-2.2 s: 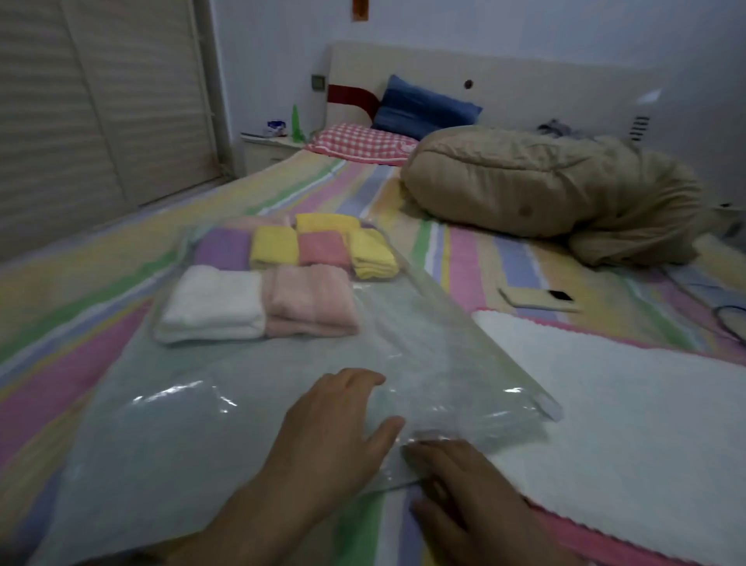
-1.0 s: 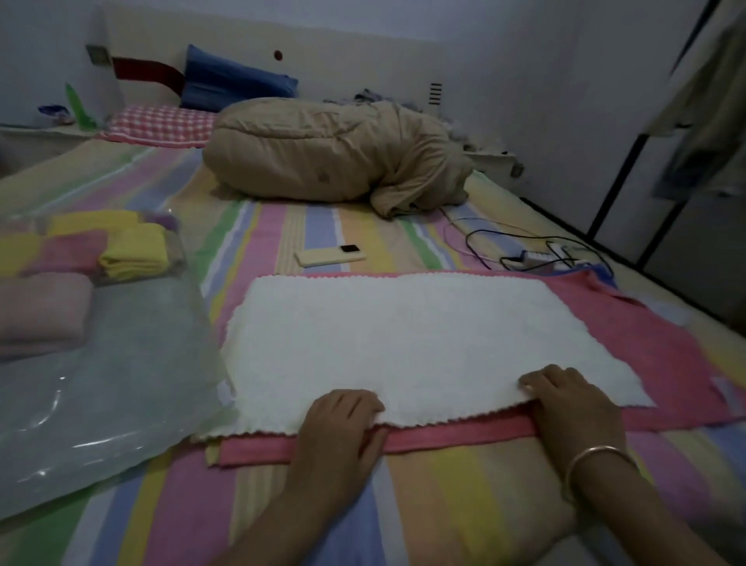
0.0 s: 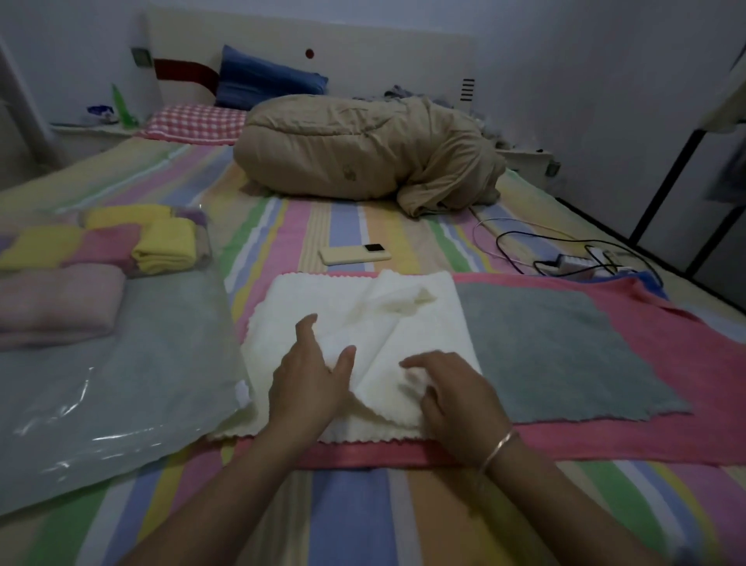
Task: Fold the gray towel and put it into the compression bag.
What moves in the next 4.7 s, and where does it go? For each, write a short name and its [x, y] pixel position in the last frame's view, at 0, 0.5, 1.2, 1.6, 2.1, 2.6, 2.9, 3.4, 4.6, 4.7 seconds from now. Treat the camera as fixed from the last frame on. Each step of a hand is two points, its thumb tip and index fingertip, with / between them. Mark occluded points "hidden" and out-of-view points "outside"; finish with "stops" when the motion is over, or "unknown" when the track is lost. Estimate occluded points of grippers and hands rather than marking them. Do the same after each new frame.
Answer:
white towel: [367, 344] [361, 351] [292, 337] [295, 332] [331, 345] [344, 338] [377, 349] [406, 394] [384, 342] [384, 343]
left hand: [351, 341]/[316, 311] [290, 376]/[284, 363] [213, 403]/[206, 388] [233, 420]/[206, 418] [316, 444]/[341, 429] [328, 433]/[341, 409] [263, 429]/[295, 384] [276, 450]/[307, 426] [305, 307]/[273, 333] [307, 319]/[271, 324]
right hand: [429, 389]/[404, 365] [405, 277]/[402, 272] [283, 263]/[286, 268] [297, 284]/[299, 260] [463, 397]/[429, 362] [473, 375]/[456, 371] [525, 372]/[495, 353] [569, 404]/[539, 396] [469, 317]/[482, 350] [466, 320]/[480, 348]

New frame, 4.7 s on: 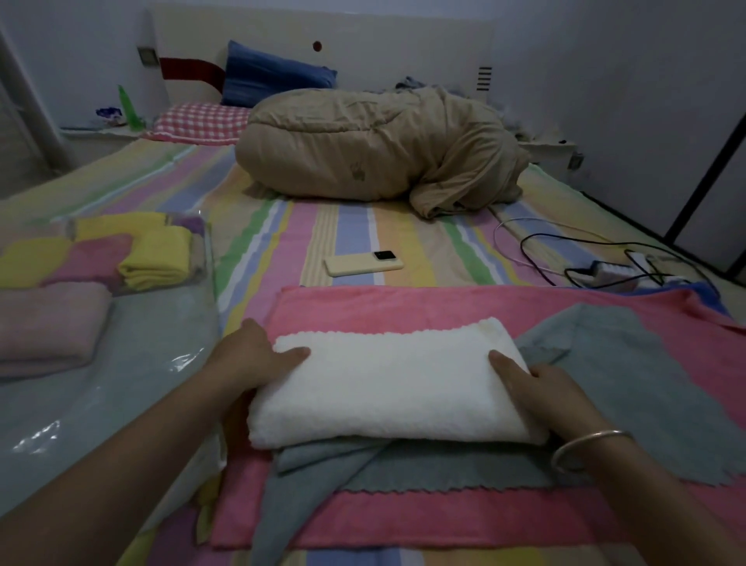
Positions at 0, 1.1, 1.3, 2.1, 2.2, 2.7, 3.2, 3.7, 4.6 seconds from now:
white towel: [394, 385] [321, 362] [324, 365] [330, 366] [324, 370] [243, 416] [191, 441] [102, 499] [101, 496]
clear plastic compression bag: [99, 368] [99, 368] [99, 368] [99, 368] [99, 368] [99, 368] [99, 368] outside [13, 397]
left hand: [307, 345]/[266, 351] [280, 346]/[299, 340] [250, 350]/[262, 350] [228, 407]/[242, 436] [241, 410]/[271, 444] [245, 371]/[264, 369] outside/[63, 493] outside outside
right hand: [492, 349]/[509, 379] [343, 359]/[341, 295] [278, 427]/[273, 380] [295, 404]/[308, 365] [302, 385]/[305, 390] [259, 503]/[247, 391] [226, 418]/[228, 394] [152, 456]/[145, 441] [138, 450]/[141, 430]

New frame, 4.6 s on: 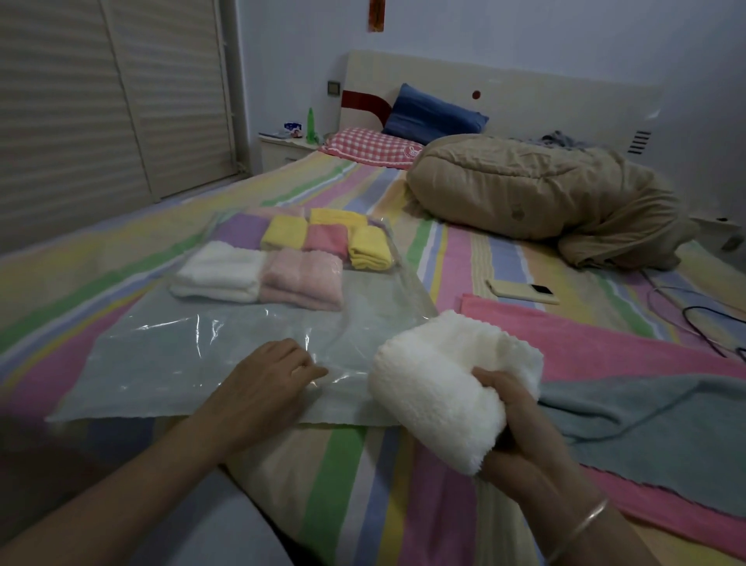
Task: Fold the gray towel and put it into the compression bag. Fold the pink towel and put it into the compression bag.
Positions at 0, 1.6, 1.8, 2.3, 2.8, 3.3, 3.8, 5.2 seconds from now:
white towel: [452, 383] hidden [366, 273] [372, 275] [381, 286] stops
gray towel: [664, 438] [664, 438] [664, 438] [664, 438] [664, 438] [664, 438] [649, 411] [614, 405]
clear plastic compression bag: [256, 321] [271, 318] [271, 320] [272, 317] [358, 318] stops
left hand: [291, 397]/[319, 376] [309, 326]/[340, 316] [306, 332]/[338, 322] [309, 339]/[338, 333] [439, 347]/[454, 328] [480, 373]/[462, 368] [489, 287]/[494, 280] [640, 490]/[632, 461]

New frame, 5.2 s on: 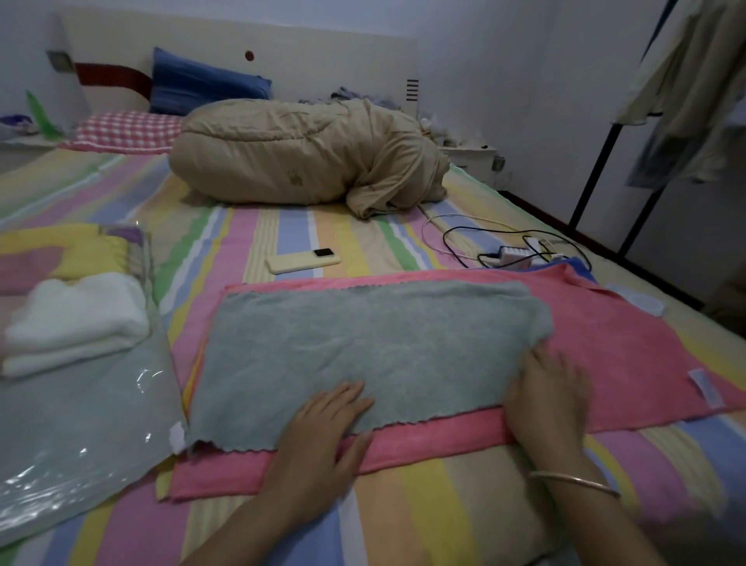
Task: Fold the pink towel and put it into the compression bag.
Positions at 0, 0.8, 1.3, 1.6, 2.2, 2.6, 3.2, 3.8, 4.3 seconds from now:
gray towel: [373, 350] [300, 350] [278, 348] [252, 352] [247, 354] [261, 343] [294, 334] [305, 360] [312, 345]
left hand: [373, 434]/[375, 405] [299, 386]/[271, 343] [239, 388]/[220, 381] [203, 408]/[196, 393] [201, 417]/[185, 357] [308, 444]/[317, 413] [203, 405]/[227, 373] [214, 351]/[218, 352] [236, 324]/[226, 339]
right hand: [525, 384]/[530, 363] [395, 325]/[379, 305] [289, 251]/[295, 257] [236, 283]/[243, 285] [302, 321]/[298, 297] [432, 413]/[398, 366] [439, 362]/[412, 343] [435, 333]/[432, 351] [404, 322]/[410, 340]

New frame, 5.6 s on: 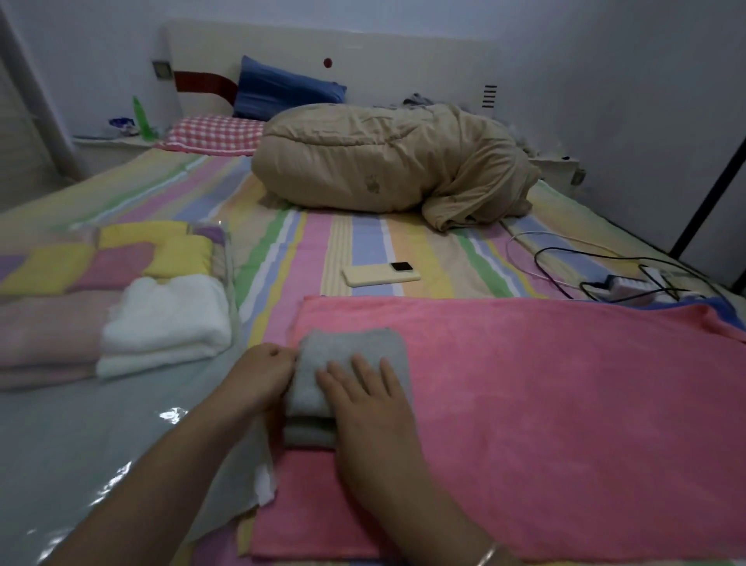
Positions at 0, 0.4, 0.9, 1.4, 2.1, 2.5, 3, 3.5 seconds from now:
gray towel: [347, 373] [344, 374] [261, 431] [96, 477] [94, 510] [30, 522] outside outside
clear plastic compression bag: [111, 385] [111, 385] [111, 385] [111, 385] outside outside outside outside
left hand: [298, 351]/[303, 373] [284, 373]/[286, 360] [253, 401]/[272, 404] outside/[21, 523] outside outside outside outside
right hand: [339, 416]/[326, 375] [320, 452]/[320, 379] [262, 519]/[247, 437] [112, 479]/[118, 395] [95, 553]/[104, 483] [74, 543]/[90, 498] outside outside

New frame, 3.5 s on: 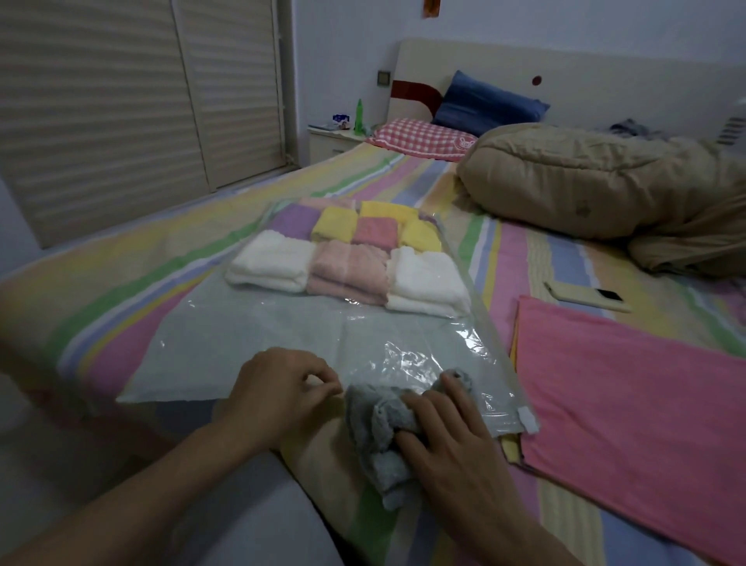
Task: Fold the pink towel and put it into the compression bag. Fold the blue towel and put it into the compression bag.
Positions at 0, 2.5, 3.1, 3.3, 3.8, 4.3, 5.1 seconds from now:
gray towel: [394, 429] [351, 249] [519, 277] stops
pink towel: [635, 403] [635, 403] [635, 403] [635, 403] [668, 449] [596, 416] [579, 428]
clear plastic compression bag: [332, 309] [321, 299] [451, 329] stops
left hand: [337, 382]/[333, 385] [346, 322]/[380, 283] outside outside outside [716, 483]/[719, 489] [647, 433]/[657, 439]
right hand: [408, 430]/[405, 434] [343, 308]/[353, 279] outside outside outside outside outside

